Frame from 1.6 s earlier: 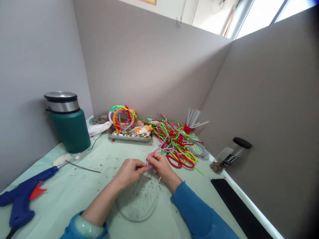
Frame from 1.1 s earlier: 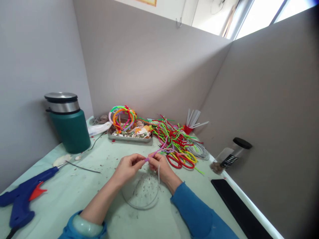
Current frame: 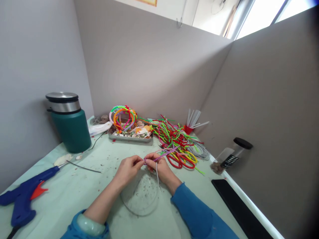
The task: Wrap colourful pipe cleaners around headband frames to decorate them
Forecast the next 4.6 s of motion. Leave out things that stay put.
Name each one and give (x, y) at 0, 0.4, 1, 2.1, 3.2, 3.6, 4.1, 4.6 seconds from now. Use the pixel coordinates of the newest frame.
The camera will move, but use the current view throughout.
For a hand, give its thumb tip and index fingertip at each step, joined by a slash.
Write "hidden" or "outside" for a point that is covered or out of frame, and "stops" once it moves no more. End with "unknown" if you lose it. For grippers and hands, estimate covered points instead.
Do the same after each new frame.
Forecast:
thin white headband frame: (142, 215) (143, 213) (140, 212) (136, 221) (144, 205) (143, 214) (143, 212) (142, 215)
purple pipe cleaner: (157, 158) (157, 157) (154, 157) (147, 150) (153, 156) (152, 158) (154, 159) (153, 155)
left hand: (145, 161)/(144, 166) (143, 158)/(142, 164) (141, 161)/(142, 164) (145, 162)/(142, 170) (144, 159)/(144, 158) (144, 157)/(140, 166) (143, 161)/(146, 163) (146, 162)/(145, 169)
right hand: (147, 160)/(146, 160) (146, 162)/(146, 159) (145, 162)/(145, 163) (146, 162)/(146, 163) (148, 158)/(149, 162) (146, 162)/(148, 166) (145, 162)/(145, 164) (148, 158)/(148, 159)

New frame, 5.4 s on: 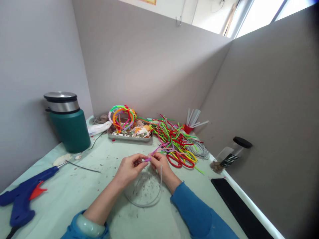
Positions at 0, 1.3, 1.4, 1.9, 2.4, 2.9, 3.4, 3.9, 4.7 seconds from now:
thin white headband frame: (144, 206) (141, 197) (140, 198) (136, 194) (142, 207) (139, 218) (140, 221) (143, 218) (138, 214)
purple pipe cleaner: (153, 153) (152, 160) (152, 158) (150, 156) (150, 157) (152, 169) (149, 179) (153, 176) (150, 170)
left hand: (148, 162)/(148, 159) (143, 154)/(141, 160) (143, 154)/(142, 160) (140, 153)/(138, 159) (142, 155)/(139, 161) (146, 163)/(141, 169) (147, 162)/(138, 169) (146, 165)/(142, 169) (142, 163)/(143, 168)
right hand: (149, 156)/(151, 160) (146, 159)/(147, 165) (147, 157)/(146, 165) (148, 157)/(145, 156) (150, 156)/(148, 157) (145, 160)/(145, 161) (144, 162)/(145, 164) (145, 160)/(146, 163) (144, 159)/(146, 162)

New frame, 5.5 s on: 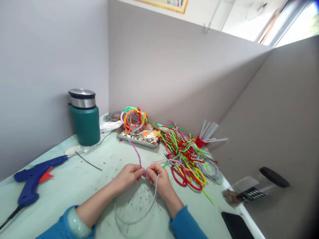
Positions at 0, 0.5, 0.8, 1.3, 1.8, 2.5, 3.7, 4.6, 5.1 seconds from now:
thin white headband frame: (132, 224) (141, 223) (139, 219) (135, 219) (131, 219) (132, 221) (135, 217) (140, 214) (143, 216)
purple pipe cleaner: (140, 161) (149, 157) (146, 155) (145, 154) (147, 155) (145, 157) (148, 156) (150, 158) (154, 161)
left hand: (145, 169)/(140, 179) (155, 165)/(149, 173) (151, 164)/(145, 171) (148, 163)/(144, 170) (147, 166)/(143, 172) (147, 165)/(146, 169) (149, 164)/(146, 169) (150, 165)/(153, 165) (150, 163)/(151, 163)
right hand: (147, 169)/(148, 173) (155, 163)/(154, 168) (152, 164)/(152, 169) (151, 166)/(150, 165) (150, 170)/(148, 169) (150, 171)/(149, 170) (150, 168)/(150, 168) (153, 164)/(154, 166) (153, 164)/(154, 162)

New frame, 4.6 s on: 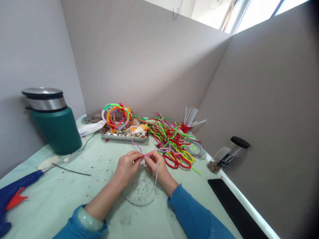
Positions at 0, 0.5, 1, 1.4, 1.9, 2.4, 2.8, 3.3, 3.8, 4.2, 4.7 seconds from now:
thin white headband frame: (140, 204) (142, 206) (141, 204) (141, 203) (140, 203) (140, 206) (139, 210) (141, 206) (143, 204) (143, 208) (140, 196)
purple pipe cleaner: (141, 151) (145, 154) (142, 154) (143, 154) (142, 157) (135, 161) (135, 151) (138, 149) (141, 149) (144, 155) (143, 152)
left hand: (142, 158)/(145, 157) (141, 156)/(143, 156) (140, 156)/(142, 154) (139, 156)/(142, 155) (139, 156)/(143, 153) (143, 157)/(144, 163) (143, 156)/(141, 164) (141, 155)/(140, 158) (141, 159)/(146, 154) (142, 158)/(147, 155) (142, 154)/(144, 155)
right hand: (144, 157)/(146, 158) (145, 157)/(145, 154) (143, 159)/(143, 163) (143, 161)/(140, 162) (142, 162)/(139, 164) (146, 157)/(147, 154) (145, 157)/(145, 157) (146, 155)/(146, 158) (148, 155)/(147, 159) (147, 155)/(147, 158) (143, 159)/(142, 160)

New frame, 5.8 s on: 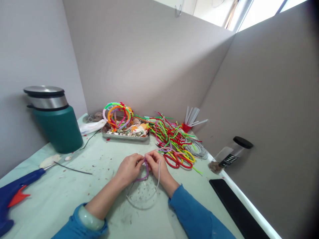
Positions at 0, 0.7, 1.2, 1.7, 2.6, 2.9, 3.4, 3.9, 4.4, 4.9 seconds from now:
purple pipe cleaner: (147, 169) (138, 160) (139, 154) (139, 154) (147, 156) (146, 164) (147, 165) (147, 165) (145, 159) (142, 154)
left hand: (143, 161)/(146, 163) (144, 160)/(146, 165) (146, 157)/(142, 165) (142, 154)/(140, 164) (143, 159)/(148, 156) (145, 158)/(147, 161) (148, 158)/(144, 167) (147, 163)/(147, 165) (147, 161)/(146, 164) (146, 157)/(143, 166)

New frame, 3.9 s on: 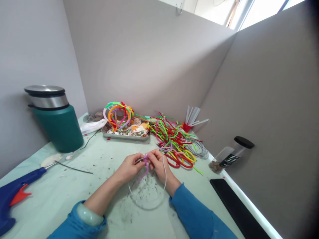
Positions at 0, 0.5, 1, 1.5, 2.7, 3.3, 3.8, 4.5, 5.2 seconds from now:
purple pipe cleaner: (147, 165) (145, 159) (143, 154) (143, 158) (147, 156) (146, 160) (145, 161) (145, 158) (144, 157)
left hand: (148, 163)/(147, 165) (147, 160)/(146, 164) (147, 157)/(143, 166) (145, 156)/(145, 164) (143, 157)/(146, 157) (146, 157)/(143, 164) (144, 162)/(144, 164) (146, 158)/(145, 165) (145, 156)/(142, 161)

